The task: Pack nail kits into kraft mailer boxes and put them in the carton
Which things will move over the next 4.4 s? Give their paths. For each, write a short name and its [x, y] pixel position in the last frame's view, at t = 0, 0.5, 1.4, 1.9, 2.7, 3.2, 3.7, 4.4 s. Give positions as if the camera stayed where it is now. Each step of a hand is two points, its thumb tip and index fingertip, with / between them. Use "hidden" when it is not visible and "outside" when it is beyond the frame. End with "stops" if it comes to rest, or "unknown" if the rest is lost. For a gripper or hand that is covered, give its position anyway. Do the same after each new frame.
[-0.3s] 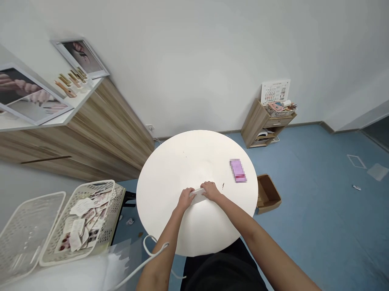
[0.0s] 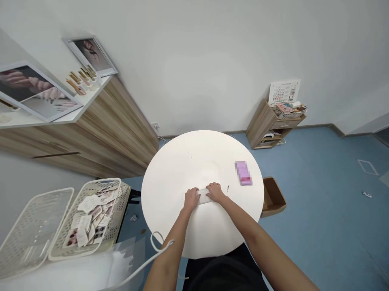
white foam-wrapped nail kit: [204, 195] [204, 195] [199, 195] [198, 195] [204, 188] [202, 185] [203, 188] [203, 182]
left hand: [199, 194]/[199, 191] [203, 207]/[207, 196] [199, 210]/[206, 197] [189, 206]/[183, 204] [205, 205]/[207, 199] [203, 205]/[207, 197] [202, 202]/[207, 194] [201, 179]/[203, 177]
right hand: [206, 194]/[206, 190] [216, 194]/[222, 187] [210, 207]/[205, 195] [209, 212]/[203, 202] [212, 205]/[204, 203] [206, 193]/[200, 190] [208, 188]/[204, 188] [209, 191]/[205, 182]

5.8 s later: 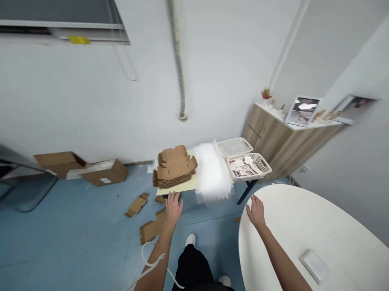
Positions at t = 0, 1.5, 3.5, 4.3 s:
kraft mailer box: [175, 162] [184, 151] [276, 235] [271, 235]
left hand: [180, 199]/[180, 193] [177, 160]/[182, 158] [264, 246]/[266, 251] [262, 245]/[261, 252]
right hand: [249, 204]/[250, 196] [195, 157]/[192, 155] [280, 258]/[277, 258] [292, 252]/[288, 252]

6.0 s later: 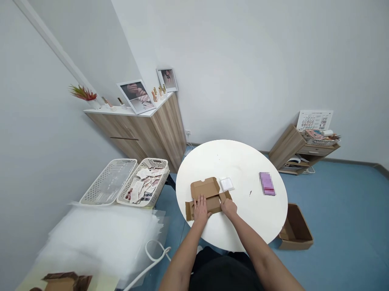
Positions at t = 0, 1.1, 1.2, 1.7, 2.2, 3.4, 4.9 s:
left hand: [210, 212]/[206, 195] [208, 216]/[207, 195] [208, 215]/[207, 195] [210, 218]/[207, 195] [209, 216]/[208, 195] [202, 209]/[202, 214] [190, 210]/[191, 213]
right hand: [221, 202]/[223, 203] [225, 196]/[223, 203] [221, 199]/[221, 205] [222, 205]/[222, 203] [214, 212]/[212, 195] [217, 215]/[209, 194] [216, 215]/[208, 194]

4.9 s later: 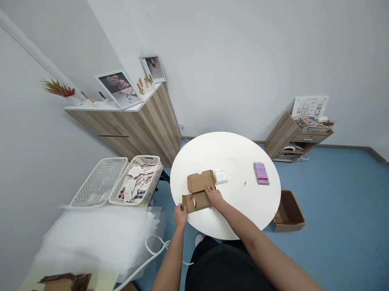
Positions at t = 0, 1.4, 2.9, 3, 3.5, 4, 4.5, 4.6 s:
white foam-wrapped nail kit: [221, 176] [221, 176] [221, 176] [221, 176] [222, 181] [213, 190] [209, 197] [210, 197]
left hand: [185, 206]/[186, 208] [195, 199]/[193, 199] [207, 207]/[201, 188] [206, 207]/[200, 188] [206, 208]/[199, 187] [208, 207]/[200, 186] stops
right hand: [211, 208]/[203, 188] [211, 208]/[203, 188] [209, 204]/[203, 188] [209, 187]/[206, 181] [221, 183]/[221, 176] [215, 188]/[218, 184] [215, 190]/[216, 187] [220, 191]/[221, 189]

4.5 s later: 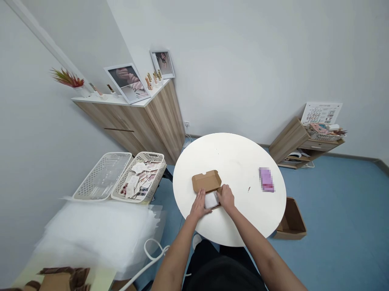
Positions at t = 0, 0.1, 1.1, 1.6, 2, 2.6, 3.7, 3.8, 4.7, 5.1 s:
kraft mailer box: [208, 190] [208, 189] [211, 188] [212, 188] [216, 198] [216, 198] [217, 197] [216, 195] [215, 196] [213, 196]
left hand: [211, 210]/[205, 188] [211, 210]/[206, 188] [197, 180]/[196, 181] [201, 184]/[197, 176] [203, 202]/[204, 193] [203, 197]/[204, 191] [202, 195]/[203, 194] [201, 191]/[203, 193] stops
right hand: [218, 193]/[220, 190] [223, 195]/[224, 192] [223, 173]/[221, 178] [220, 176]/[220, 174] [231, 195]/[223, 188] [231, 192]/[224, 188] [229, 191]/[224, 190] [227, 189]/[223, 191] [227, 193]/[224, 189] [226, 195]/[223, 190]

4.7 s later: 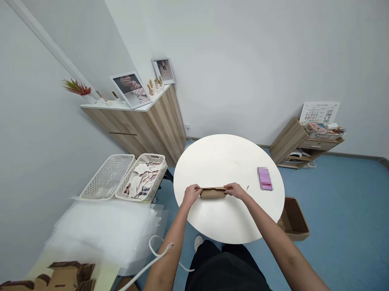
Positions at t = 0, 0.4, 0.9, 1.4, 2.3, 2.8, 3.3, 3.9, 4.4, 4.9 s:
kraft mailer box: [213, 193] [211, 194] [210, 194] [256, 212] [351, 217] [299, 203] [278, 204] [274, 199] [290, 200] hidden
left hand: [200, 190]/[201, 190] [199, 191]/[200, 190] [198, 199]/[201, 192] [236, 209]/[241, 202] [307, 222]/[304, 213] [282, 218]/[280, 211] [271, 208]/[268, 207] [269, 202]/[266, 201] [290, 207]/[290, 201] [283, 244]/[270, 230]
right hand: [225, 192]/[222, 188] [224, 194]/[221, 189] [223, 199]/[220, 188] [257, 216]/[255, 208] [341, 228]/[335, 218] [299, 210]/[294, 204] [277, 207]/[274, 202] [273, 201]/[271, 195] [296, 213]/[290, 204] [313, 225]/[302, 220]

